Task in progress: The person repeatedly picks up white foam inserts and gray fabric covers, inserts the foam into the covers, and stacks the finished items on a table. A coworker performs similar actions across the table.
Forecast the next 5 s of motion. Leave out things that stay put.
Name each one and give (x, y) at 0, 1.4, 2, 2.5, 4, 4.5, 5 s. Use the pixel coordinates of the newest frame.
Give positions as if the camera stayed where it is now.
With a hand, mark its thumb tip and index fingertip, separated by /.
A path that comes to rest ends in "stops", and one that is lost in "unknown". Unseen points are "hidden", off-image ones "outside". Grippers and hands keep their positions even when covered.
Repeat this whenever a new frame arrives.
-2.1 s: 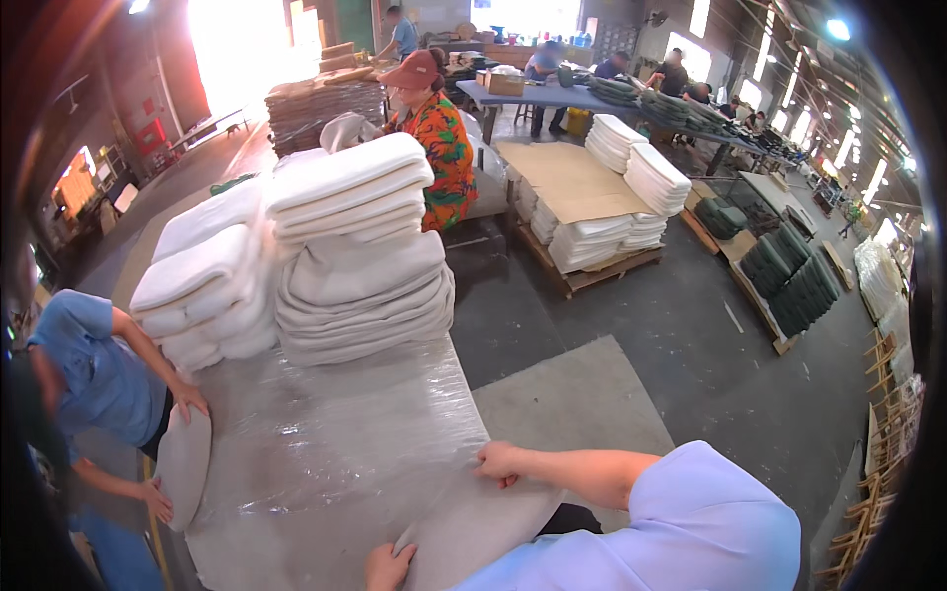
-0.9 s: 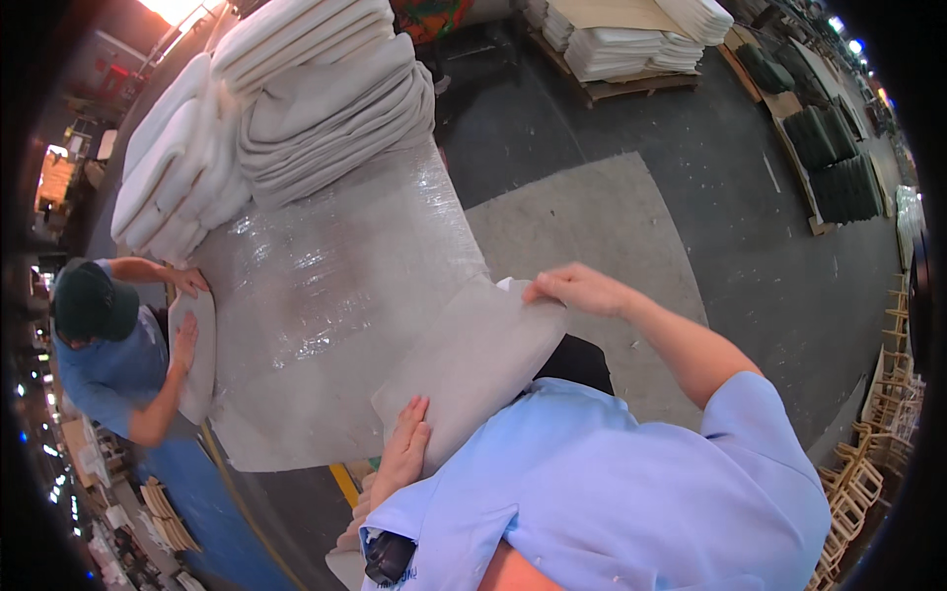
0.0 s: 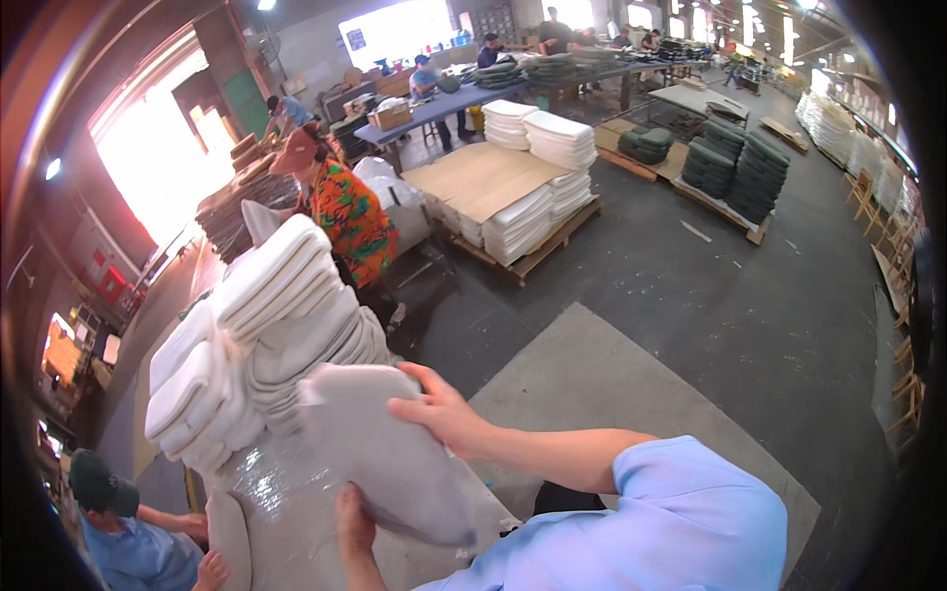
gray fabric-covered cushion: (385, 451) (479, 535) (473, 533) (472, 528) (474, 536) (486, 531) (383, 523)
left hand: (352, 484)/(364, 479) (434, 546)/(431, 551) (412, 543)/(413, 547) (412, 540)/(412, 544) outside (420, 589)/outside (282, 540)/(292, 517)
right hand: (390, 415)/(395, 373) (434, 482)/(418, 477) (423, 494)/(430, 492) (422, 493)/(425, 489) (463, 459)/(492, 438) (466, 454)/(491, 449) (478, 534)/(464, 503)

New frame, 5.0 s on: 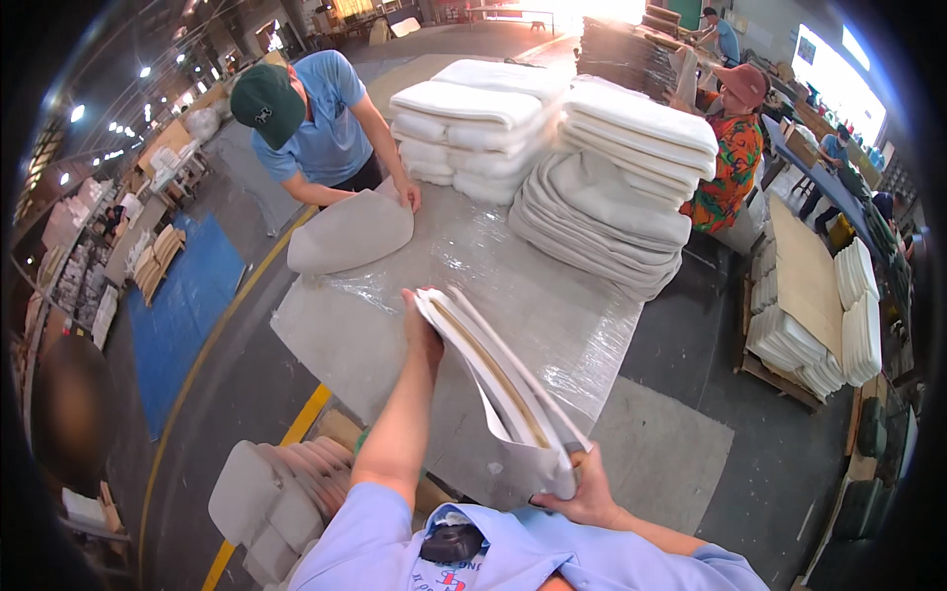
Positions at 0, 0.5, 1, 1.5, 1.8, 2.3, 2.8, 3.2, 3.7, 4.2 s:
gray fabric-covered cushion: (500, 392) (512, 395) (492, 360) (492, 354) (502, 400) (508, 391) (506, 389) (514, 387) (511, 389) (497, 353)
left hand: (402, 289)/(434, 285) (451, 319)/(466, 297) outside outside/(615, 556) (460, 305)/(429, 284) (455, 311)/(453, 314) (453, 303)/(453, 310) (446, 310)/(453, 313) (480, 343)/(511, 342) (479, 288)/(495, 313)
right hand: (540, 495)/(567, 465) (515, 434)/(526, 405) (507, 424)/(509, 396) (509, 425)/(513, 397) (514, 366)/(511, 346) (456, 292)/(453, 296) (471, 295)/(467, 294) (479, 296)/(476, 301) (486, 315)/(488, 322) (501, 320)/(498, 326)

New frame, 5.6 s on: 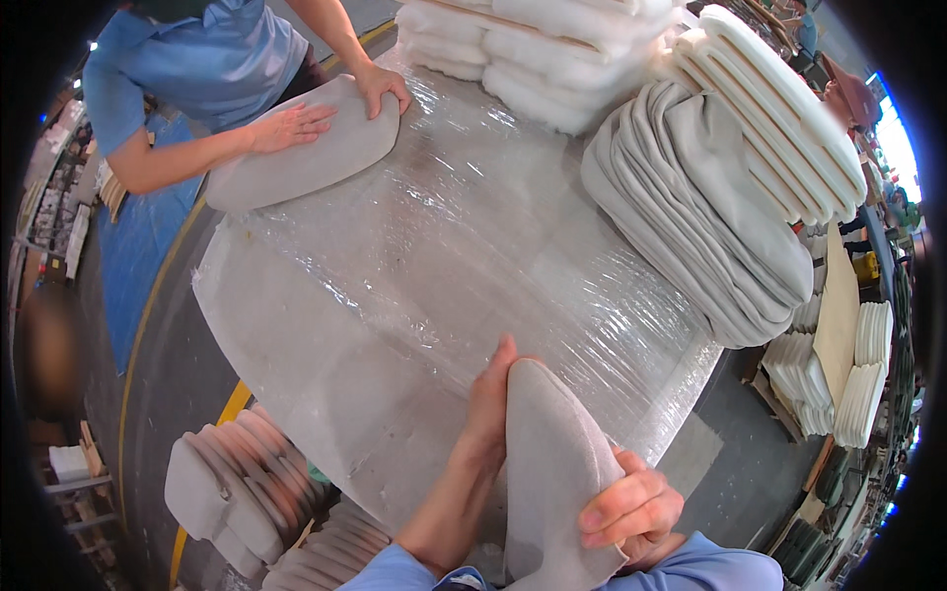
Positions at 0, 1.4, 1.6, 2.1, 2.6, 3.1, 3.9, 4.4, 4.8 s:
gray fabric-covered cushion: (556, 480) (545, 526) (538, 515) (520, 493) (525, 509) (578, 520) (602, 507) (613, 508) (611, 477)
left hand: (504, 342)/(542, 380) (501, 343)/(542, 342) (522, 351)/(539, 346) (306, 392)/(317, 377) (322, 520)/(343, 499) outside/(521, 545) (688, 402)/(704, 384) (667, 381)/(681, 360) (536, 485)/(539, 457)
right hand: (588, 538)/(588, 543) (564, 440)/(575, 377) (613, 394)/(609, 349) (674, 516)/(643, 500) (672, 481)/(648, 474) (716, 357)/(677, 344) (707, 392)/(681, 401) (675, 426)/(669, 430) (713, 349)/(689, 349)

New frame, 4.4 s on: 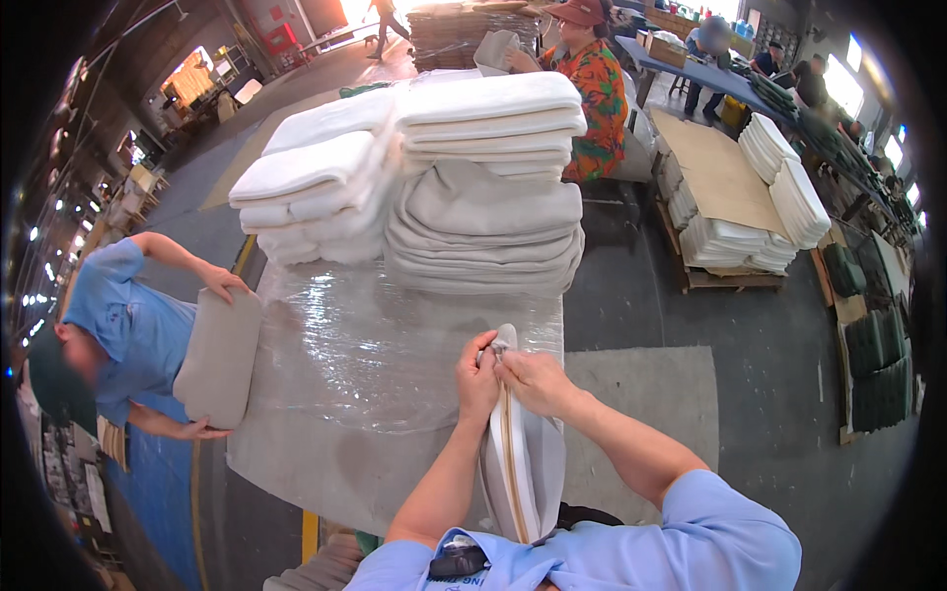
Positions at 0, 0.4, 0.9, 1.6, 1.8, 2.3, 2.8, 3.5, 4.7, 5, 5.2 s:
gray fabric-covered cushion: (518, 440) (515, 426) (478, 452) (477, 485) (492, 473) (520, 471) (531, 518) (537, 515) (480, 531) (496, 516) (495, 509)
left hand: (491, 348)/(494, 332) (466, 456)/(471, 443) (410, 527)/(410, 515) (383, 535)/(402, 525) (446, 542)/(424, 517) (486, 529)/(474, 492) (525, 553)/(516, 524) (517, 512)/(503, 495) (390, 526)/(435, 522) (453, 519)/(457, 517) (466, 517)/(461, 517)
right hand: (496, 367)/(511, 373) (510, 311)/(500, 322) (544, 338)/(526, 334) (550, 360)/(521, 386) (561, 363)/(534, 389) (589, 370)/(559, 388) (595, 452)/(584, 443) (572, 439)/(583, 430) (546, 530)/(504, 512) (532, 539)/(492, 537) (533, 546)/(496, 543)

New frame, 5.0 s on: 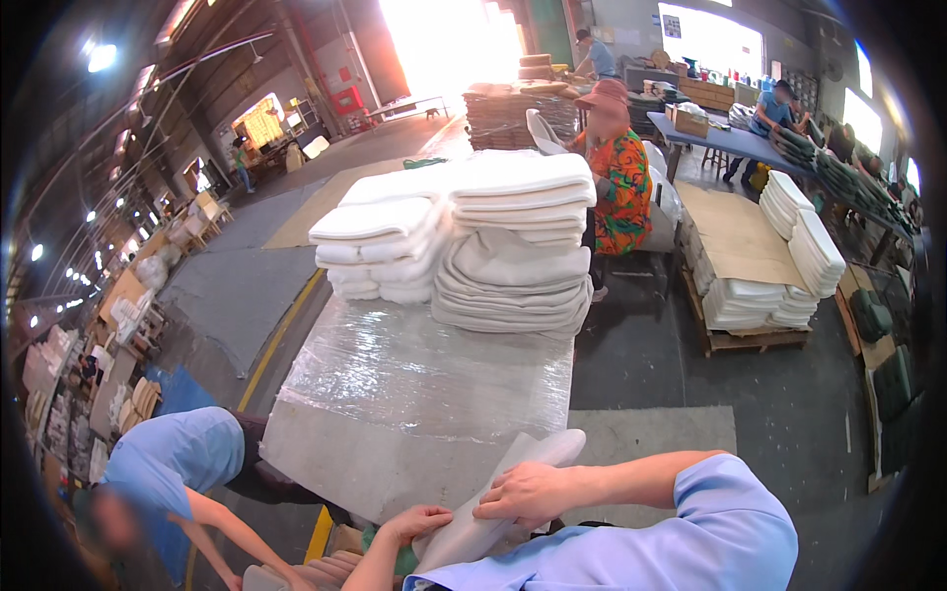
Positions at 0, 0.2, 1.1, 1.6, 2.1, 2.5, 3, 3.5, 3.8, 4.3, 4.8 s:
gray fabric-covered cushion: (491, 510) (493, 509) (507, 518) (518, 531) (512, 529) (529, 529) (535, 537) (539, 531) (540, 527) (530, 505) (510, 502)
left hand: (454, 516)/(459, 519) (466, 519)/(463, 523) (464, 515)/(448, 524) (459, 510)/(453, 523) (456, 513)/(446, 509) (490, 549)/(488, 531) (477, 531)/(476, 520) (455, 575)/(453, 560) (455, 563)/(453, 548) (435, 549)/(434, 536) (422, 561)/(432, 545)
right hand: (518, 523)/(482, 513) (520, 539)/(487, 531) (496, 475)/(496, 473) (490, 472)/(495, 471) (488, 475)/(490, 471) (508, 523)/(502, 512) (510, 493)/(503, 488) (562, 469)/(573, 450) (562, 460)/(572, 449) (557, 440)/(557, 433) (556, 485)/(527, 466)

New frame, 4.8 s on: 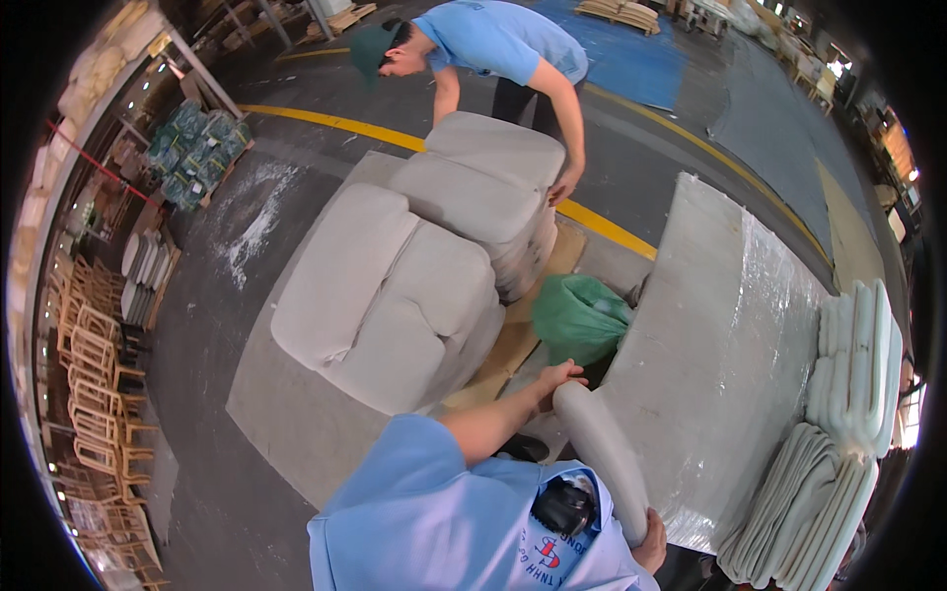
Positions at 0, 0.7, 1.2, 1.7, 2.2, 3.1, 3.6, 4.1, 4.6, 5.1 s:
gray fabric-covered cushion: (604, 455) (601, 363) (456, 300) (448, 305) (431, 300) (429, 300) (429, 300) hidden hidden hidden
left hand: (576, 358)/(588, 369) (479, 449)/(487, 448) (379, 455)/(389, 449) (312, 346)/(325, 350) (306, 324)/(308, 322) (335, 385)/(343, 393) (452, 421)/(458, 413) (593, 479)/(593, 468) (646, 466)/(641, 454) (774, 572)/(773, 568)
right hand: (622, 532)/(653, 511) (588, 475)/(599, 452) (433, 355)/(452, 347) (406, 357)/(441, 351) (389, 366)/(444, 361) (462, 442)/(493, 428) (561, 496)/(580, 487) (762, 586)/(760, 582) unknown

